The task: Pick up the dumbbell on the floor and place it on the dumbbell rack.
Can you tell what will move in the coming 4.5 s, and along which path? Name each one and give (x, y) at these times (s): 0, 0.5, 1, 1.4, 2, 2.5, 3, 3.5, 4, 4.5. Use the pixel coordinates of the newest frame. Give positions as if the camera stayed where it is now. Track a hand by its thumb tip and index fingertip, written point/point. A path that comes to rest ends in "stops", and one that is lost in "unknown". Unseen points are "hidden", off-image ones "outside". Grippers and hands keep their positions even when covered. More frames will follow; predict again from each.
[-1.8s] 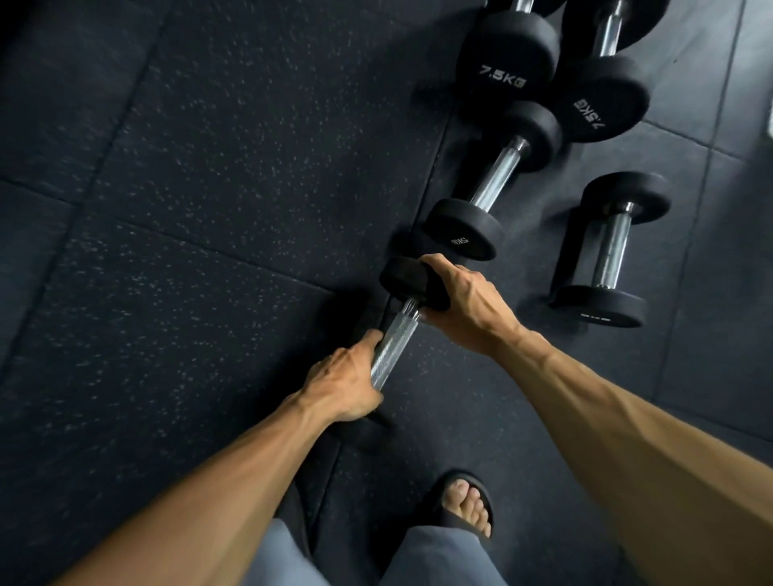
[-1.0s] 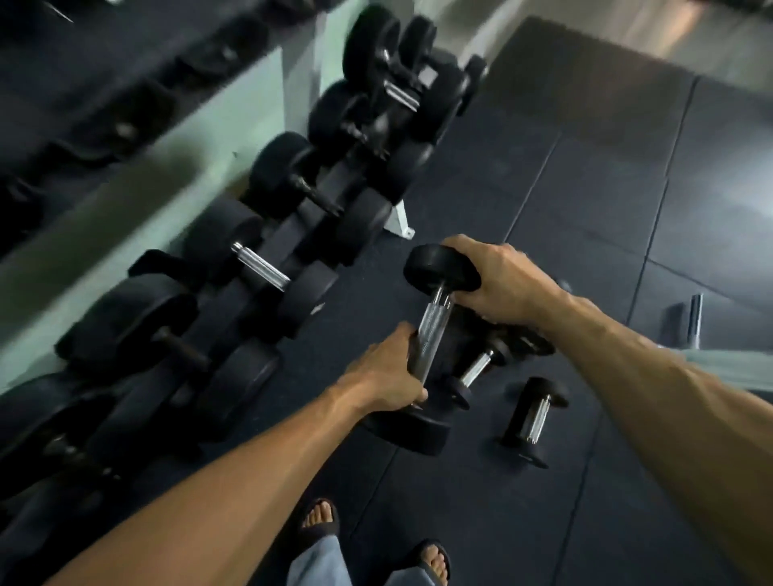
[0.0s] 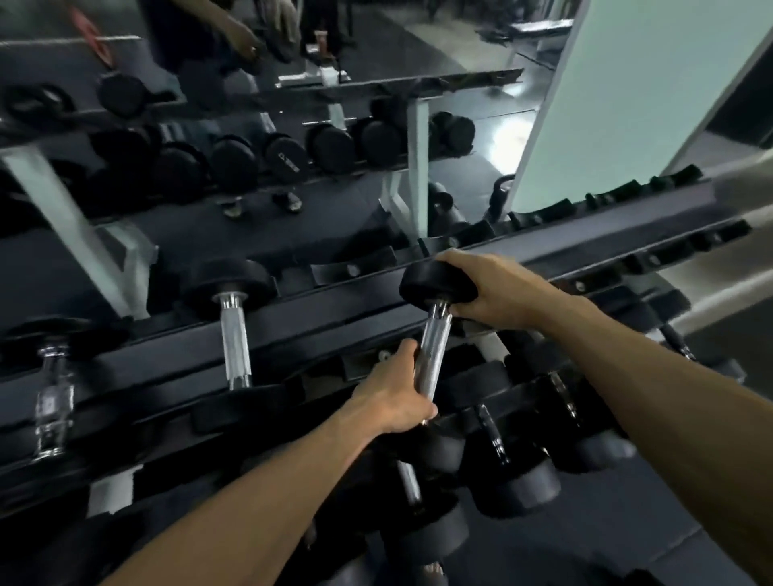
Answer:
small black dumbbell with chrome handle: (431, 356) (384, 299) (376, 298) stops
left hand: (436, 409)/(418, 343) (405, 335)/(374, 302) (398, 328)/(367, 299) (396, 323)/(364, 295) (450, 318)/(427, 286) (686, 578)/(671, 515) outside outside outside outside
right hand: (447, 309)/(430, 268) (379, 256)/(353, 233) (371, 256)/(346, 235) (373, 254)/(354, 224) (460, 273)/(457, 225) (733, 514)/(743, 449) outside outside outside outside

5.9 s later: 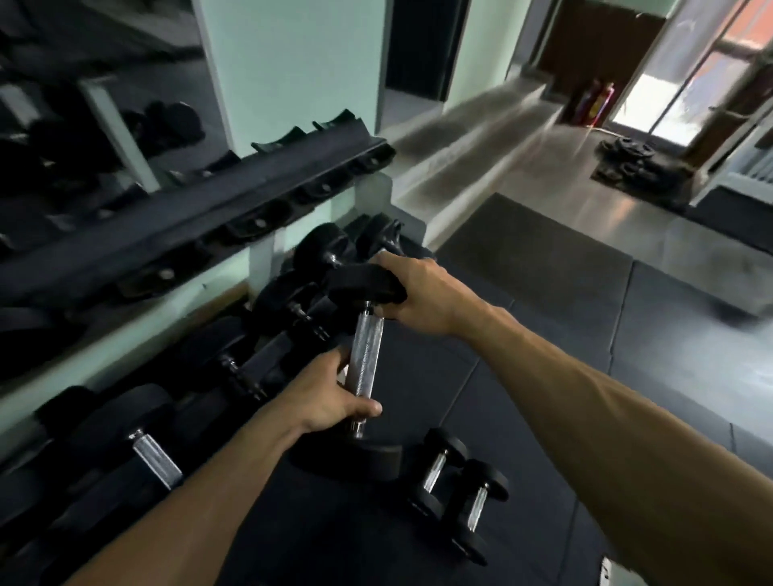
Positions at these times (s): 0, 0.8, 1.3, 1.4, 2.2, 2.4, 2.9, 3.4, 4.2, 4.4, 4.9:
small black dumbbell with chrome handle: (364, 362) (169, 222) (122, 216) stops
left hand: (380, 412)/(369, 364) (198, 247)/(178, 237) (155, 230)/(131, 228) (154, 233)/(131, 229) (150, 227)/(121, 227) (137, 218)/(106, 213) (136, 206)/(121, 194) (295, 292)/(293, 264) outside/(473, 581) outside outside
right hand: (380, 309)/(370, 280) (159, 180)/(138, 160) (108, 181)/(76, 166) (105, 184)/(73, 170) (109, 183)/(88, 167) (105, 177)/(90, 152) (141, 167)/(130, 135) (315, 266)/(321, 231) (511, 585)/(516, 550) outside outside

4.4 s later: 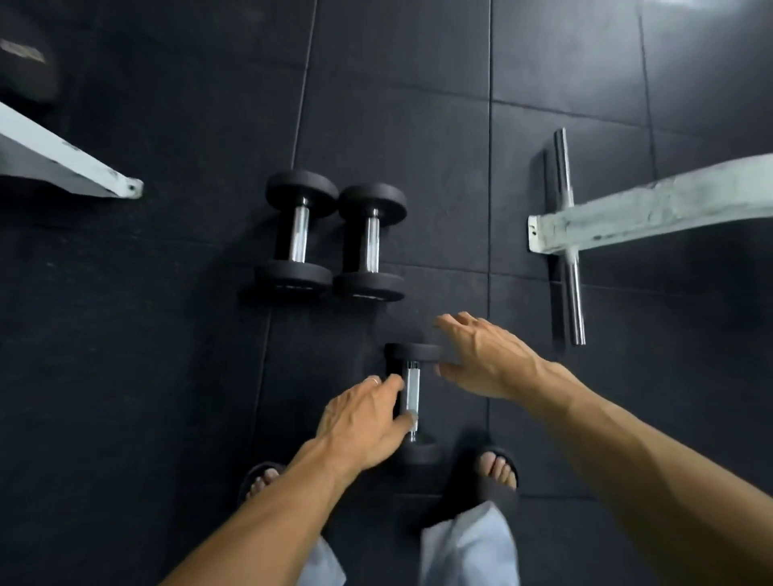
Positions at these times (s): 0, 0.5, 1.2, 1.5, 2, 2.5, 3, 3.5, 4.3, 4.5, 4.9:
small black dumbbell with chrome handle: (412, 400) (412, 394) (411, 398) (365, 365) hidden hidden hidden hidden hidden hidden hidden
left hand: (420, 404)/(404, 378) (423, 417)/(407, 387) (425, 426)/(411, 393) (399, 407)/(366, 358) unknown
right hand: (434, 360)/(435, 318) (415, 370)/(408, 348) (413, 356)/(406, 331) (367, 285)/(353, 253) unknown

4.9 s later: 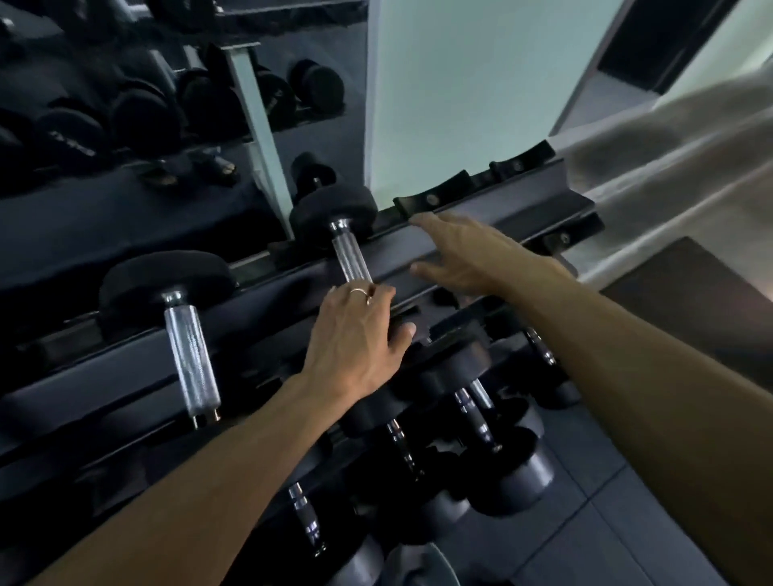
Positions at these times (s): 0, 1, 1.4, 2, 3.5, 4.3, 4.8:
black 7.5 kg dumbbell: outside outside outside outside (684, 539) (527, 240) (475, 216)
left hand: (413, 319)/(389, 289) outside outside outside outside/(667, 520) (552, 264)/(520, 240) (503, 232)/(471, 213)
right hand: (410, 268)/(411, 218) outside outside outside (734, 490)/(746, 464) (539, 184)/(530, 164) (478, 169)/(464, 150)

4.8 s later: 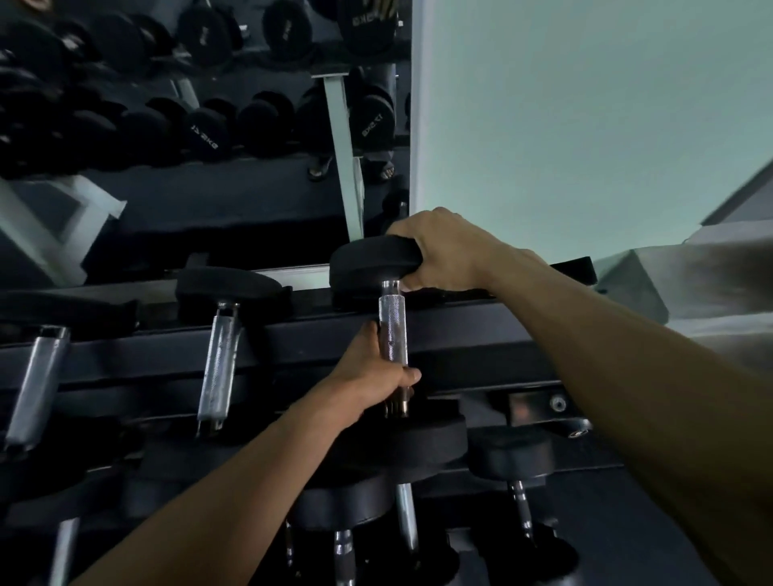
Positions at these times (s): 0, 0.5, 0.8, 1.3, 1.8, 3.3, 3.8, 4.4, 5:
left hand: (421, 374)/(399, 332) (424, 378)/(401, 328) (424, 377)/(401, 338) (392, 398)/(383, 351) outside/(357, 551) outside outside outside outside
right hand: (401, 288)/(394, 259) (407, 289)/(401, 261) (405, 287)/(400, 258) (433, 327)/(447, 260) (386, 579)/(435, 488) outside outside outside outside

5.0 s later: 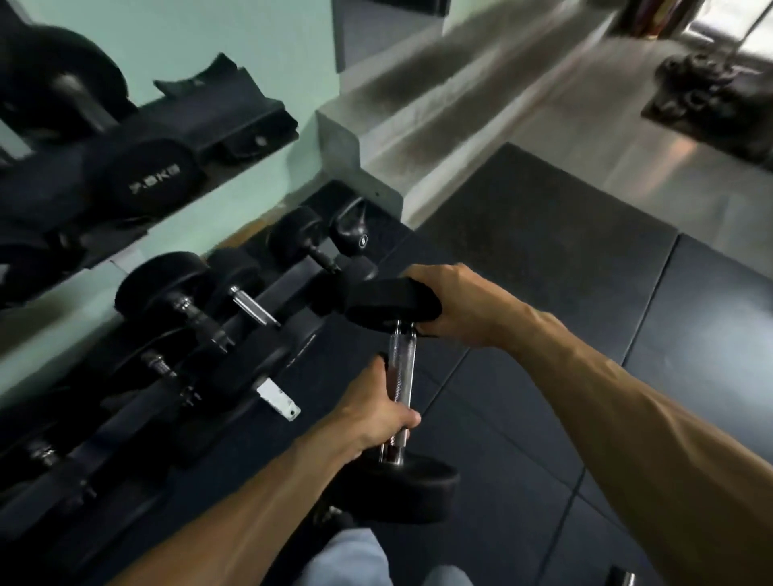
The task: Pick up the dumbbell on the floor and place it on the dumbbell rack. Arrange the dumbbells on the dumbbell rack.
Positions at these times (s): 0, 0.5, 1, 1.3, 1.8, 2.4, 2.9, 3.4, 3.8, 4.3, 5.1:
black 7.5 kg dumbbell: (400, 384) (329, 207) (261, 104) (236, 87) (229, 91) (225, 75) stops
left hand: (419, 418)/(401, 379) (355, 215)/(327, 195) (282, 101)/(254, 91) (255, 78)/(229, 75) (251, 77)/(224, 74) (269, 73)/(249, 88) (270, 68)/(255, 84) (250, 55)/(218, 66) (171, 119)/(118, 113) (167, 159)/(130, 153) (164, 159)/(115, 142)
right hand: (413, 322)/(400, 297) (329, 135)/(309, 118) (248, 27)/(223, 10) (216, 16)/(192, 4) (206, 30)/(180, 19) (198, 28)/(196, 10) (198, 30)/(199, 10) (156, 22)/outside (101, 69)/(57, 20) (97, 69)/(61, 43) (68, 64)/(19, 21)

